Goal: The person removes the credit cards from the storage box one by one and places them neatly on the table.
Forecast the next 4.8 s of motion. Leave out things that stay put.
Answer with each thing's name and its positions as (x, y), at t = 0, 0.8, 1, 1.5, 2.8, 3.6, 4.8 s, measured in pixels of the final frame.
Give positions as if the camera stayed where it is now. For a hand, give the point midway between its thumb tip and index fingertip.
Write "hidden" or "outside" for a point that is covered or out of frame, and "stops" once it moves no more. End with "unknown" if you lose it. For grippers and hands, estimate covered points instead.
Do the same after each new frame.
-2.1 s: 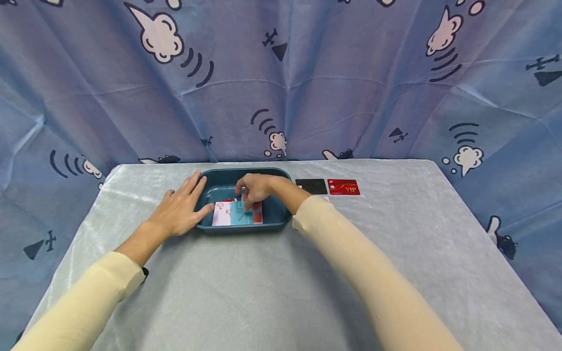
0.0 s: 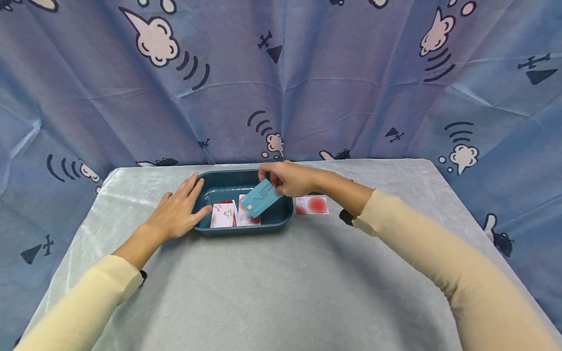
light blue VIP card: (260, 198) (299, 178) (306, 178) (324, 186) (347, 202) stops
right hand: (279, 187) (319, 173) (326, 173) (345, 181) (366, 199) (366, 199) (305, 179)

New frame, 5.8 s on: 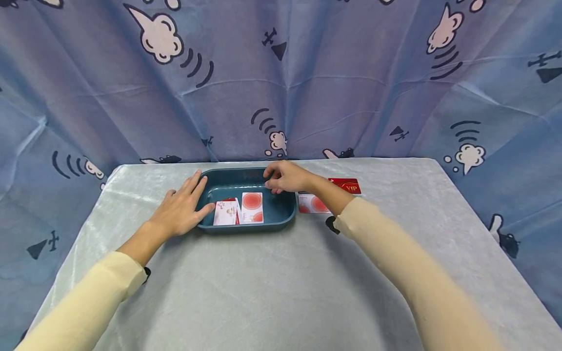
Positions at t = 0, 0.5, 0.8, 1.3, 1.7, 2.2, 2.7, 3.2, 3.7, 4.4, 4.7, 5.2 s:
pink card with red circles: (252, 208) (252, 208) (252, 208) (252, 208) (251, 210) (250, 212) (249, 211) (251, 210) (253, 208) (259, 208) (267, 206) (280, 198)
right hand: (274, 182) (268, 183) (263, 185) (257, 190) (255, 193) (254, 196) (252, 197) (256, 195) (263, 195) (271, 197) (283, 196) (301, 189)

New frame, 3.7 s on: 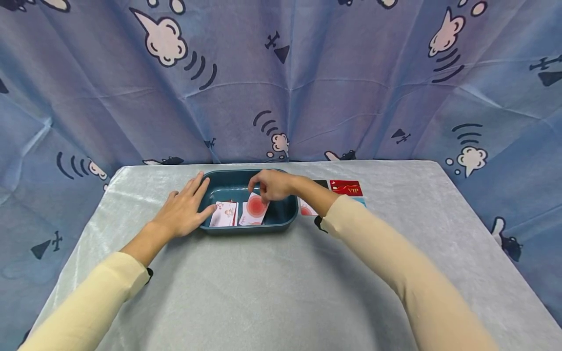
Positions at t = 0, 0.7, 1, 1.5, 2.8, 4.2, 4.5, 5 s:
pink card with red circles: (255, 210) (261, 209) (270, 208) (283, 199) (321, 219) (320, 226) (312, 227) (312, 227)
right hand: (266, 197) (273, 199) (285, 198) (303, 191) (341, 212) (341, 221) (332, 207) (297, 182)

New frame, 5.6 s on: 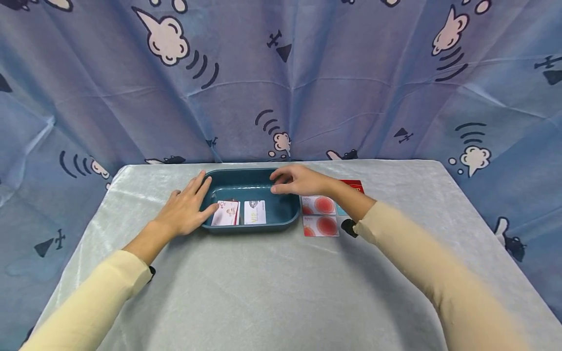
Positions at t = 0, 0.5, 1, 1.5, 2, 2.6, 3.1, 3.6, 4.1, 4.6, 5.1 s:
white card with gold VIP lettering: (255, 213) (255, 213) (255, 213) (255, 212) (254, 213) (253, 211) (252, 211) (256, 211) (263, 211) (269, 210) (281, 206)
right hand: (281, 185) (271, 192) (266, 198) (262, 199) (260, 201) (258, 199) (259, 194) (263, 197) (275, 200) (285, 201) (296, 195)

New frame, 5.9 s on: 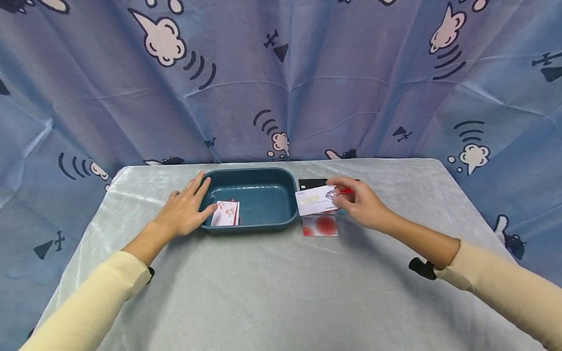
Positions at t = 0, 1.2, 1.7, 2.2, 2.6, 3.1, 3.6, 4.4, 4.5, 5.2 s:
white card with gold VIP lettering: (317, 200) (355, 217) (357, 223) (354, 224) (349, 223) stops
right hand: (338, 192) (377, 211) (378, 217) (377, 215) (358, 194) (321, 173) (286, 176) (253, 184) (251, 185) (241, 194)

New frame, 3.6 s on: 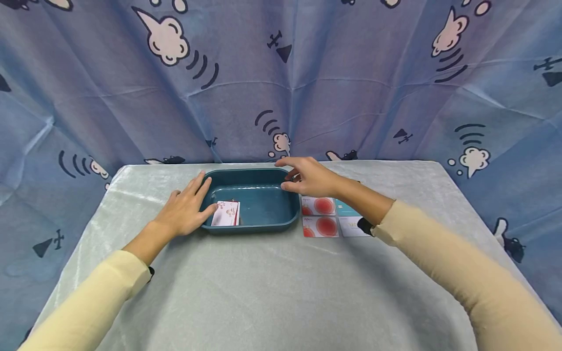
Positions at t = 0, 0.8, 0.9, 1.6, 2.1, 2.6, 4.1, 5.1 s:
pale pink floral card: (226, 214) (226, 214) (226, 214) (226, 214) (226, 214) (225, 214) (234, 210) (260, 202)
right hand: (287, 176) (255, 185) (253, 185) (243, 194) (237, 200) (234, 202) (249, 199) (280, 192)

